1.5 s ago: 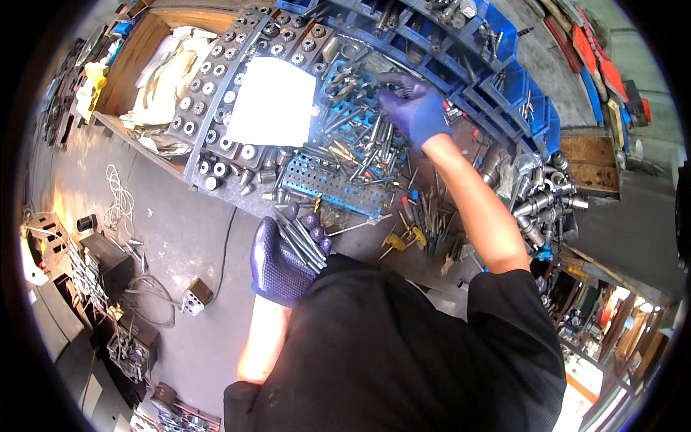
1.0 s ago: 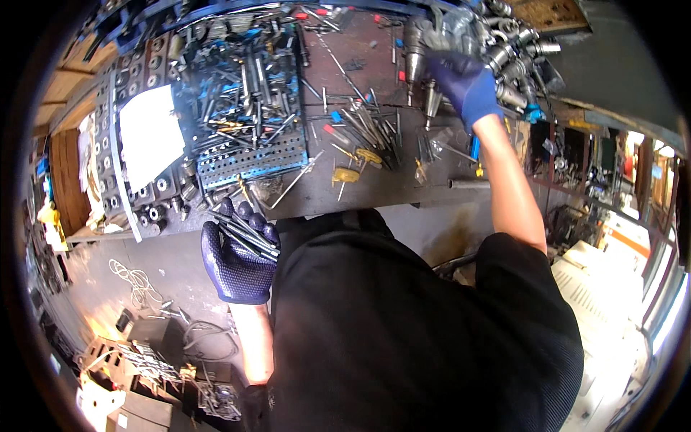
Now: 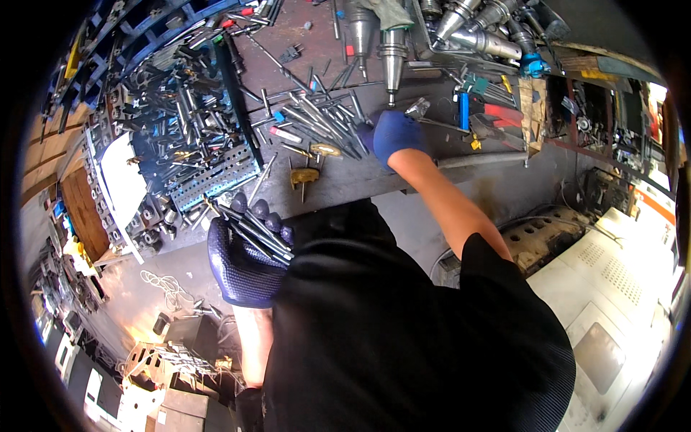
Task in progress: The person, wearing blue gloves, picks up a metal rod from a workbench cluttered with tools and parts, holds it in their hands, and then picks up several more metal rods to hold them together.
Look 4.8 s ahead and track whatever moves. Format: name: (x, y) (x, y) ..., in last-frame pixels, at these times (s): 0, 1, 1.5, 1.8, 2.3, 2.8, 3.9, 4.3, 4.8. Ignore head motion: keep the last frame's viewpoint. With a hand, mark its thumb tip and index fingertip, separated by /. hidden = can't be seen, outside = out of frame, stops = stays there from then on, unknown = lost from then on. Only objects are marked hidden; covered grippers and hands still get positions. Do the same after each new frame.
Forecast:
bunch of metal rods: (257, 234) (228, 255) (218, 259) (215, 258) (206, 273) (245, 225) (267, 222) (275, 214) (278, 215)
thick dark steel rod: hidden (229, 139) (181, 152) (161, 90) hidden hidden hidden hidden hidden
short steel rod: hidden hidden hidden hidden hidden (365, 134) (346, 137) (316, 170) (306, 184)
left hand: (216, 222)/(238, 194) (192, 247)/(203, 223) (186, 257)/(190, 232) (185, 257)/(189, 232) (177, 274)/(179, 247) (207, 210)/(229, 186) (226, 209)/(252, 185) (227, 198)/(262, 169) unknown
right hand: (365, 126)/(376, 127) (246, 153)/(241, 170) (196, 176)/(205, 171) (182, 102)/(193, 80) (142, 92)/(144, 75) (427, 127)/(434, 126) (350, 160)/(352, 163) (325, 195)/(321, 201) (317, 210)/(318, 216)

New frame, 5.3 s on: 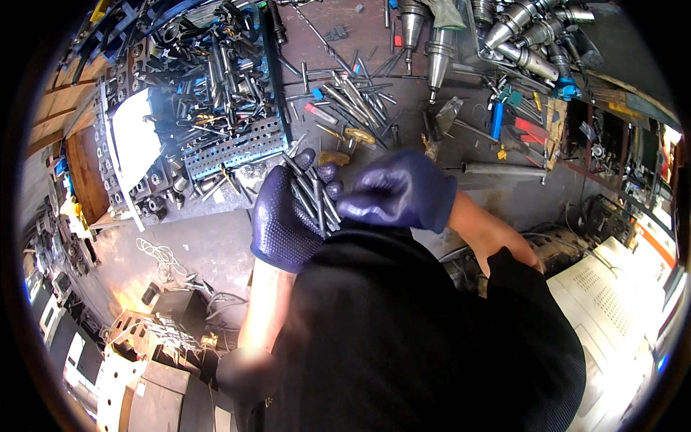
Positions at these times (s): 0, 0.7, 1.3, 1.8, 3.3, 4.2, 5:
bunch of metal rods: (312, 197) (303, 201) (302, 202) (298, 203) (291, 206) (291, 221) (303, 203)
short steel rod: (320, 205) (307, 209) (306, 210) (304, 211) hidden hidden hidden
thick silver milling cutter: hidden hidden hidden hidden (278, 205) (278, 221) (287, 208)
left hand: (271, 166)/(304, 149) (267, 174)/(297, 155) (264, 176)/(294, 157) (262, 179)/(290, 159) (241, 179)/(277, 168) (269, 201)/(281, 173) (277, 189)/(290, 156)
right hand: (350, 207)/(357, 194) (345, 110)/(363, 93) (361, 102)/(364, 88) (339, 112)/(363, 83) (358, 122)/(371, 102) (334, 123)/(341, 103) (340, 136)/(329, 139)

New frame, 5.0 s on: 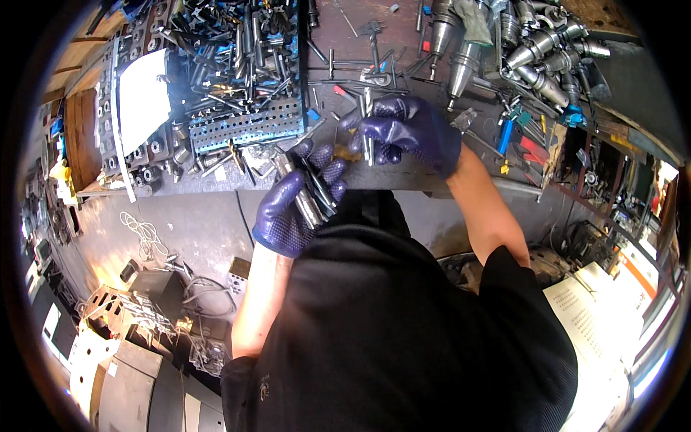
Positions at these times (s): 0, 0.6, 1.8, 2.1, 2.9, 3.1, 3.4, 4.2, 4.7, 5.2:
bunch of metal rods: (316, 189) (322, 190) (284, 190) (281, 187) (243, 203) (243, 208) (251, 211) (291, 219) (298, 219) (291, 218)
thick silver milling cutter: (299, 192) (299, 194) (279, 193) (277, 187) (228, 203) (229, 209) (237, 206) (273, 197) (279, 201) (271, 197)
silver end mill rods: (368, 124) (355, 152) (304, 167) (308, 172) (241, 77) hidden hidden hidden hidden hidden
shiny steel end mill: hidden hidden hidden hidden hidden hidden hidden (390, 108) (387, 106) (397, 95)
left hand: (293, 171)/(308, 140) (294, 178)/(311, 131) (288, 179)/(286, 151) (283, 170)/(279, 150) (212, 180)/(215, 161) (212, 183)/(216, 165) (220, 180)/(235, 157) (267, 182)/(286, 161) (271, 183)/(293, 160) (261, 181)/(282, 155)
right hand: (367, 127)/(352, 129) (359, 162)/(340, 154) (314, 200)/(324, 189) (308, 198)/(323, 187) (222, 65)/(235, 54) (264, 6)/outside (405, 55)/(410, 37) (404, 117)/(403, 103) (402, 113)/(405, 112) (404, 110)/(379, 94)

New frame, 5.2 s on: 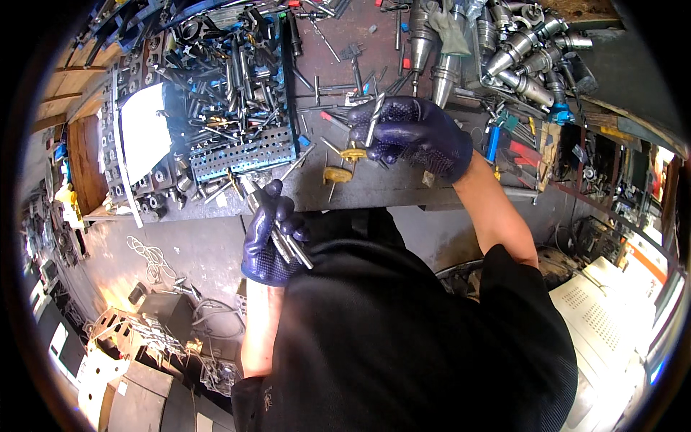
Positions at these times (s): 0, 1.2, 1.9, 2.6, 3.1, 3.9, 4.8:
small steel rod: hidden (392, 118) (389, 121) (381, 3) hidden hidden hidden
gray steel rod: hidden hidden hidden (387, 129) (387, 129) hidden (335, 133)
left hand: (257, 207)/(275, 182) (247, 217)/(263, 190) (272, 205)/(292, 182) (264, 210)/(281, 185) (262, 212)/(280, 189) (266, 214)/(283, 190) (257, 214)/(275, 188)
right hand: (381, 133)/(358, 119) (382, 9)/(378, 8) (390, 128)/(399, 120) outside/(365, 4) (405, 92)/(408, 89) (389, 115)/(391, 112) (346, 164)/(333, 163)

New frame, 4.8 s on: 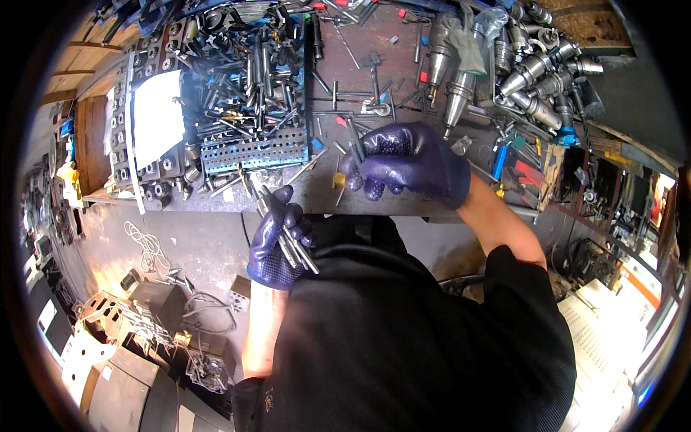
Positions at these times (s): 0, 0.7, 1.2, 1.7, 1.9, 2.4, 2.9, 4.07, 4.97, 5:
bunch of metal rods: (294, 244) (292, 242) (298, 224) (304, 233) (305, 233) (305, 234) (300, 235) (291, 239) (277, 239) (279, 240)
thick silver milling cutter: (278, 229) (277, 231) (292, 222) (286, 222) (285, 223) (287, 226) (281, 226) (273, 232) (260, 236) (263, 236)
gray steel rod: (355, 139) (352, 149) (309, 225) hidden hidden hidden hidden hidden hidden hidden
T-shaped steel cutter: (374, 78) (374, 78) (374, 78) (374, 78) (374, 78) (374, 71) hidden (281, 92) hidden hidden
left hand: (267, 212)/(287, 188) (266, 218)/(287, 187) (295, 217)/(296, 188) (285, 220)/(287, 186) (287, 221)/(290, 186) (289, 221)/(293, 187) (282, 222)/(285, 188) (273, 225)/(273, 191) (262, 228)/(259, 197) (263, 228)/(260, 196)
right hand: (364, 171)/(350, 168) (358, 176)/(345, 180) (329, 236)/(324, 220) (394, 115)/(404, 103) (403, 111)/(405, 104) (376, 87)/(388, 84) (361, 70)/(374, 69) (309, 114)/(294, 117) (213, 69)/(240, 47) (212, 70)/(241, 47)

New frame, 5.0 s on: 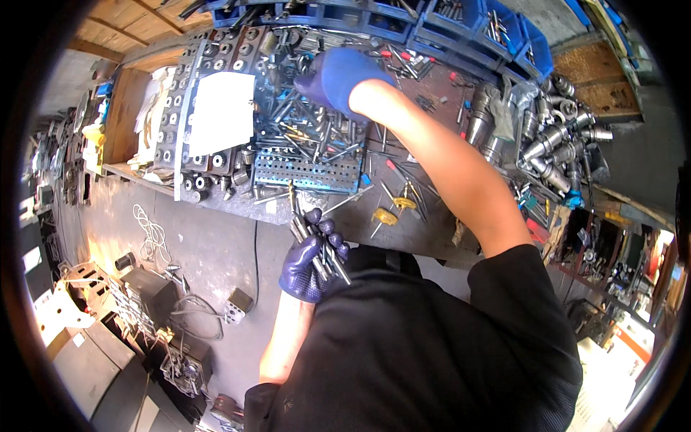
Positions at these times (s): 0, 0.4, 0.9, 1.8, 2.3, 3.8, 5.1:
bunch of metal rods: (326, 255) (332, 250) (346, 255) (331, 256) stops
thick silver milling cutter: (311, 248) (318, 240) (332, 244) (317, 247) (315, 246) (318, 243) (316, 250)
thin steel rod: (383, 136) (383, 136) (383, 136) (388, 127) (386, 117) hidden hidden
left hand: (314, 241)/(314, 213) (318, 233)/(326, 206) (334, 237)/(342, 209) (316, 239)/(323, 211) stops
right hand: (297, 87)/(321, 74) (447, 113)/(454, 108) (397, 147)/(397, 134) (391, 138)/(397, 130) (389, 132)/(386, 125) (410, 159)/(415, 153) (383, 176)/(382, 173)

